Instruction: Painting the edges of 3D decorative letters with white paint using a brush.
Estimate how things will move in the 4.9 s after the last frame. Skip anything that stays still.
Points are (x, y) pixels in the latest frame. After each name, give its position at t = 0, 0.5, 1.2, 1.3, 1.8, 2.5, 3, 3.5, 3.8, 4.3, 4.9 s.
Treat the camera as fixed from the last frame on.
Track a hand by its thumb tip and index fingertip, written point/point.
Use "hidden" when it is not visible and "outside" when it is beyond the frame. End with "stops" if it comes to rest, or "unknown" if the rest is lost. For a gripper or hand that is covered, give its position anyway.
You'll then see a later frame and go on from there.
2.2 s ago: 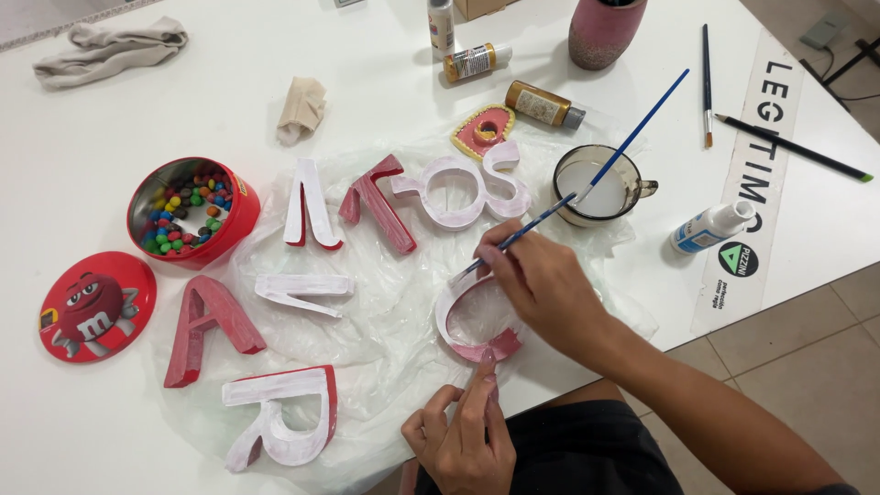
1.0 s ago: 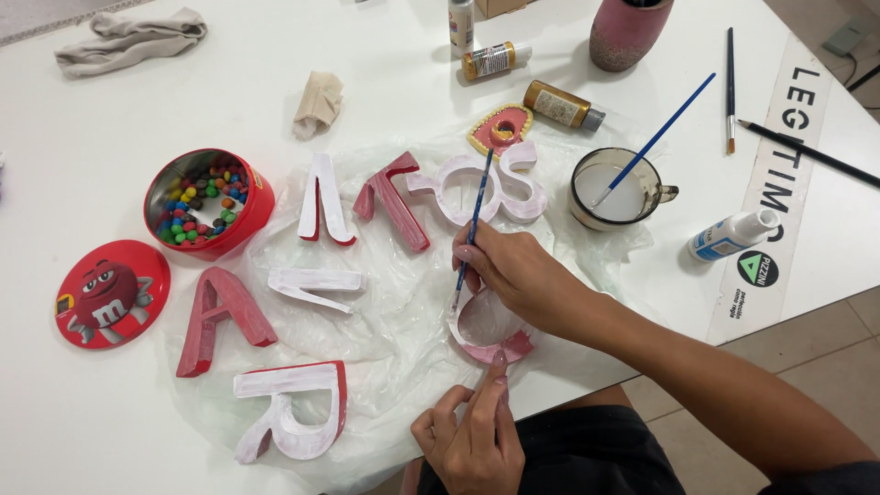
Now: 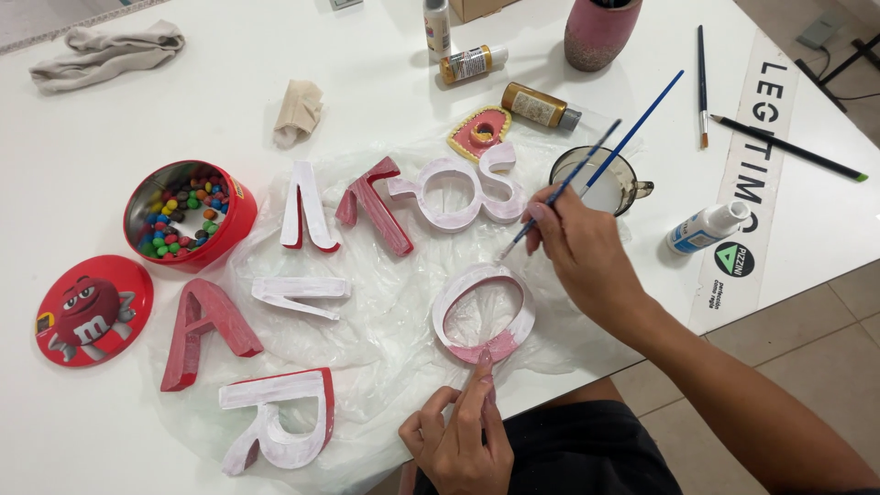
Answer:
blue paintbrush with white paint smudges: (557, 194) (472, 251) (527, 211) (541, 210) (493, 252) (546, 213) (596, 227) (590, 277) (586, 292) (582, 315) (572, 307)
left hand: (481, 383)/(484, 381) (476, 385)/(484, 379) (478, 386)/(483, 382) (478, 385)/(483, 380) (478, 385)/(484, 379) (477, 385)/(484, 380) (479, 383)/(485, 380) (487, 391)/(491, 376) (474, 405)/(468, 385) (466, 397)/(458, 382) (466, 395)/(457, 381)
right hand: (537, 206)/(532, 221) (460, 269)/(459, 287) (505, 230)/(501, 242) (519, 226)/(514, 238) (474, 270)/(470, 279) (518, 234)/(517, 236) (566, 243)/(566, 246) (550, 295)/(537, 304) (553, 311)/(544, 331) (542, 329)/(534, 329) (532, 320)/(528, 323)

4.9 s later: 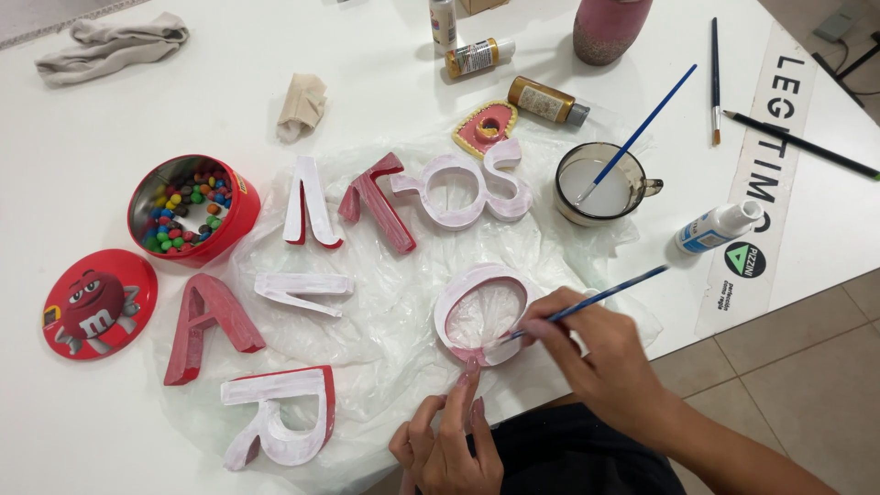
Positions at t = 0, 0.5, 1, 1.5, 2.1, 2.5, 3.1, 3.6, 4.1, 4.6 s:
blue paintbrush with white paint smudges: (577, 307) (578, 303) (590, 294) (603, 292) (601, 299) (564, 335) (584, 243) (570, 263) (599, 320) (580, 300)
right hand: (537, 320)/(532, 322) (534, 317)/(530, 319) (547, 306)/(540, 312) (565, 304)/(556, 315) (566, 312)/(552, 322) (540, 321)/(539, 315) (557, 263)/(555, 269) (548, 282)/(546, 295) (562, 317)/(562, 322) (545, 321)/(538, 325)

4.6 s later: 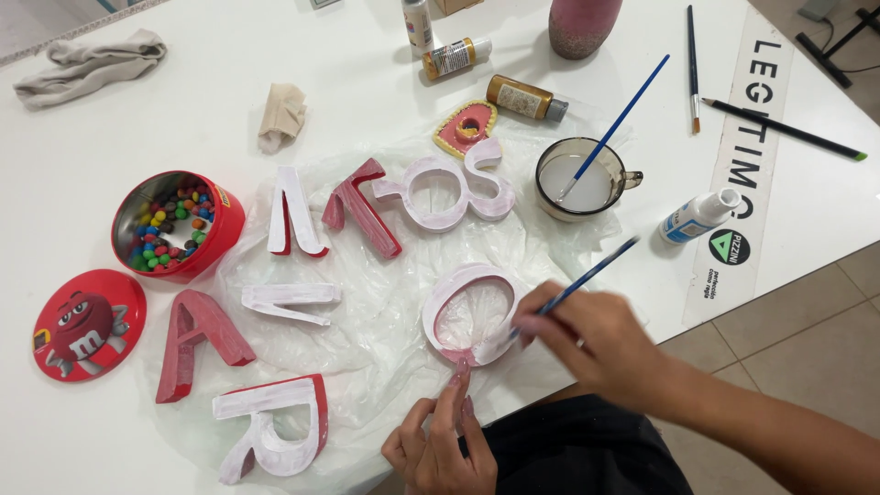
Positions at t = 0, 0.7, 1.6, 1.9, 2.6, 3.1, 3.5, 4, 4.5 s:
blue paintbrush with white paint smudges: (560, 297) (593, 304) (555, 309) (602, 277) (566, 286) (575, 279) (559, 297) (557, 297) (574, 281)
right hand: (526, 320)/(520, 324) (541, 322)/(538, 328) (516, 329)/(511, 329) (551, 293)/(547, 298) (520, 309)/(518, 313) (537, 294)/(527, 301) (529, 317)/(516, 332) (526, 319)/(518, 327) (536, 310)/(529, 312)

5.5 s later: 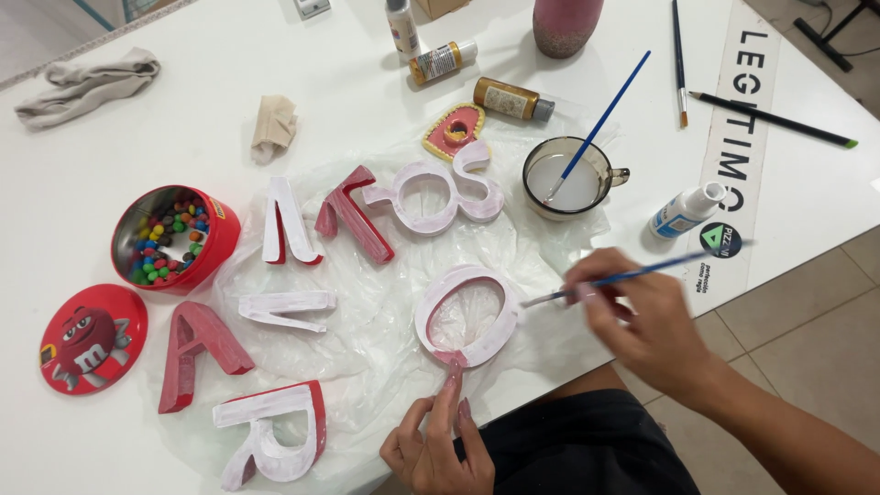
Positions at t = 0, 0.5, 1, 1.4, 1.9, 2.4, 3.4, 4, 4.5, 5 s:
blue paintbrush with white paint smudges: (615, 279) (722, 251) (649, 259) (690, 247) (684, 272) (690, 328) (540, 407) (605, 361) (586, 382) (589, 382)
red and white 3D letter O: (466, 316) (466, 319) (466, 318) (465, 320) (464, 323) (448, 330) (466, 361) (469, 394) (470, 403) (468, 403)
left hand: (452, 396)/(446, 384) (451, 402)/(447, 401) (462, 377)/(444, 373) (440, 372)/(440, 363) (427, 381)/(445, 353) (417, 388)/(434, 363) (455, 407)/(458, 401) (455, 446)/(459, 434) (448, 452)/(453, 439) (449, 459)/(455, 438)
right hand: (584, 291)/(570, 294) (674, 259)/(651, 257) (619, 271)/(607, 277) (669, 256)/(649, 262) (658, 282)/(639, 287) (663, 331)/(650, 325) (508, 405)/(496, 398) (602, 361)/(575, 352) (547, 387)/(549, 378) (545, 389)/(546, 378)

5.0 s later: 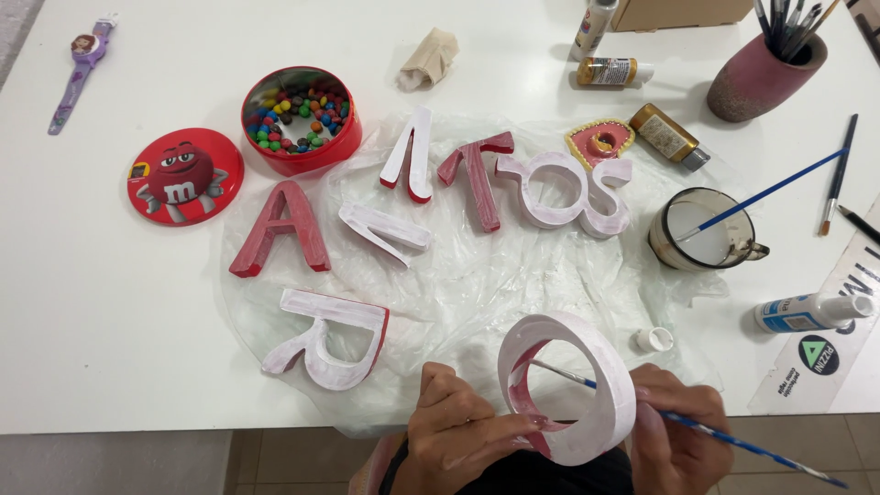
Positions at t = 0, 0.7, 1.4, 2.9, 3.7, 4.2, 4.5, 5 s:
blue paintbrush with white paint smudges: (683, 421) (692, 420) (791, 347) (698, 438) (674, 410) (683, 398) (686, 395) (687, 407)
left hand: (530, 431)/(540, 414) (534, 430)/(538, 416) (543, 419)/(553, 415) (535, 441)/(538, 424) (536, 441)/(540, 427) (538, 441)/(542, 428) stops
right hand: (628, 409)/(634, 399) (661, 403)/(664, 395) (737, 340)/(727, 341) (642, 419)/(637, 410) (631, 410)/(625, 402) (637, 397)/(628, 396) (643, 393)/(628, 388) (642, 404)/(629, 396)

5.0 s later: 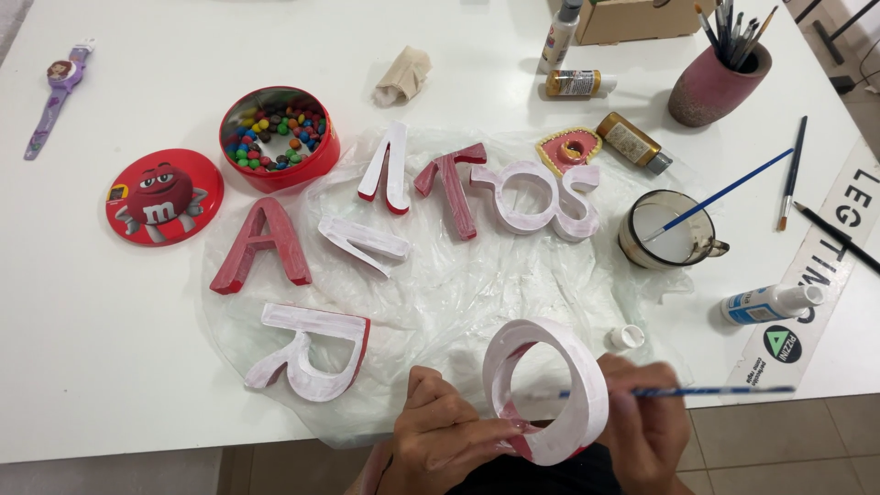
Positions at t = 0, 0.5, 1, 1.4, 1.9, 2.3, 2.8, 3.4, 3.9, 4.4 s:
blue paintbrush with white paint smudges: (656, 392) (669, 423) (659, 416) (669, 421) (723, 398) (738, 332) (792, 339) (666, 380) (612, 404) (595, 409)
red and white 3D letter O: (546, 392) (544, 390) (540, 385) (536, 384) (527, 370) (513, 351) (510, 347) (490, 328) stops
left hand: (517, 439)/(522, 424) (517, 436)/(521, 424) (514, 435)/(514, 421) (512, 440)/(510, 418) (510, 430)/(503, 408) (504, 420)/(489, 395) (501, 414)/(487, 392) (487, 389)/(476, 385) stops
right hand: (615, 392)/(603, 386) (620, 410)/(613, 405) (621, 403)/(625, 391) (636, 408)/(634, 392) (687, 381)/(683, 373) (699, 327)/(689, 334) (762, 338)/(741, 334) (609, 356)/(595, 342) (566, 358)/(562, 350) (556, 369)/(555, 344)

